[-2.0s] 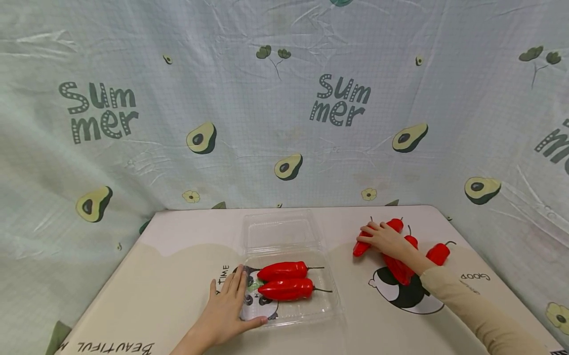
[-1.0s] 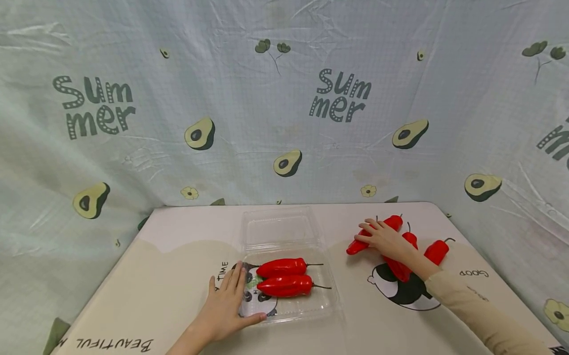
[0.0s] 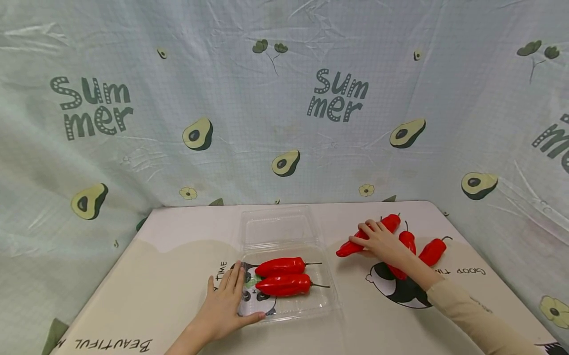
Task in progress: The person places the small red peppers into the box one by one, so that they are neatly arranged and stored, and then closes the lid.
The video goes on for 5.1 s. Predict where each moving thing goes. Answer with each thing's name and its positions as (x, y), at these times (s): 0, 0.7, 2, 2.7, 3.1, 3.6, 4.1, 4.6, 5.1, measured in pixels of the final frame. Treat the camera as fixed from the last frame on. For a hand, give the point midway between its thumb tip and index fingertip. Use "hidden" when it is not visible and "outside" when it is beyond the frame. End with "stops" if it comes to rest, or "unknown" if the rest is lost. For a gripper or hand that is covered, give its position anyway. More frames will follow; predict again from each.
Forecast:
small red pepper: (355, 244) (350, 251) (344, 260) (338, 264) (336, 264) (331, 267) (324, 269) (316, 277) (307, 280)
right hand: (350, 247) (348, 253) (344, 263) (333, 267) (330, 267) (328, 270) (321, 272) (316, 281) (306, 286)

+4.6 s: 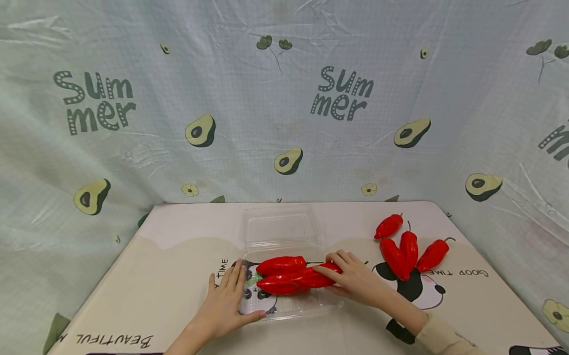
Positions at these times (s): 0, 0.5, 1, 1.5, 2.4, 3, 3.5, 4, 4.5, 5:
small red pepper: (317, 276) (308, 279) (297, 282) (289, 285) (284, 292) (283, 297) stops
right hand: (317, 280) (308, 285) (301, 284) (295, 288) (290, 297) (289, 298) (289, 298) (289, 296) (292, 295) (299, 293)

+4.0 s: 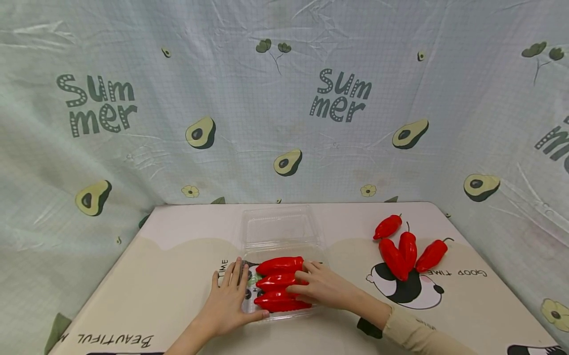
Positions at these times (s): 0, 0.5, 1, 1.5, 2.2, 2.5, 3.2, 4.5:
right hand: (288, 296) (291, 295) (298, 293) (311, 287) (342, 273) (354, 267) (378, 258) (392, 250)

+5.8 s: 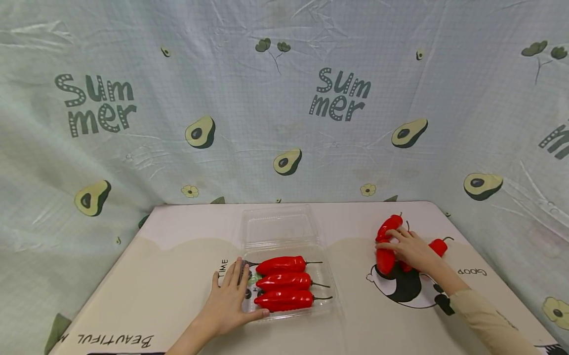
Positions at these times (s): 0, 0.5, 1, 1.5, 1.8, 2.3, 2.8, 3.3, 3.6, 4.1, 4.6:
small red pepper: (386, 256) (381, 254) (376, 256) (371, 258) (366, 260) (361, 261) (356, 259) (356, 259) (356, 256) (356, 250) (348, 253)
right hand: (381, 250) (377, 252) (375, 253) (372, 256) (371, 258) (366, 263) (359, 260) (359, 259) (361, 257) (364, 251) (354, 254)

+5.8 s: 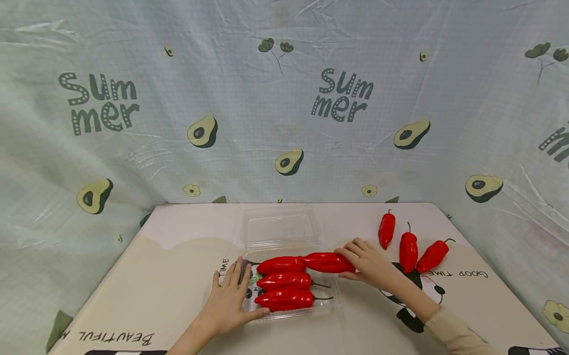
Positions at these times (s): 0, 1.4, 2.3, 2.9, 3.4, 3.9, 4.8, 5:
small red pepper: (328, 262) (302, 262) (287, 259) stops
right hand: (333, 264) (307, 263) (292, 258) (288, 256) (287, 256) (286, 256) (292, 255) (296, 255)

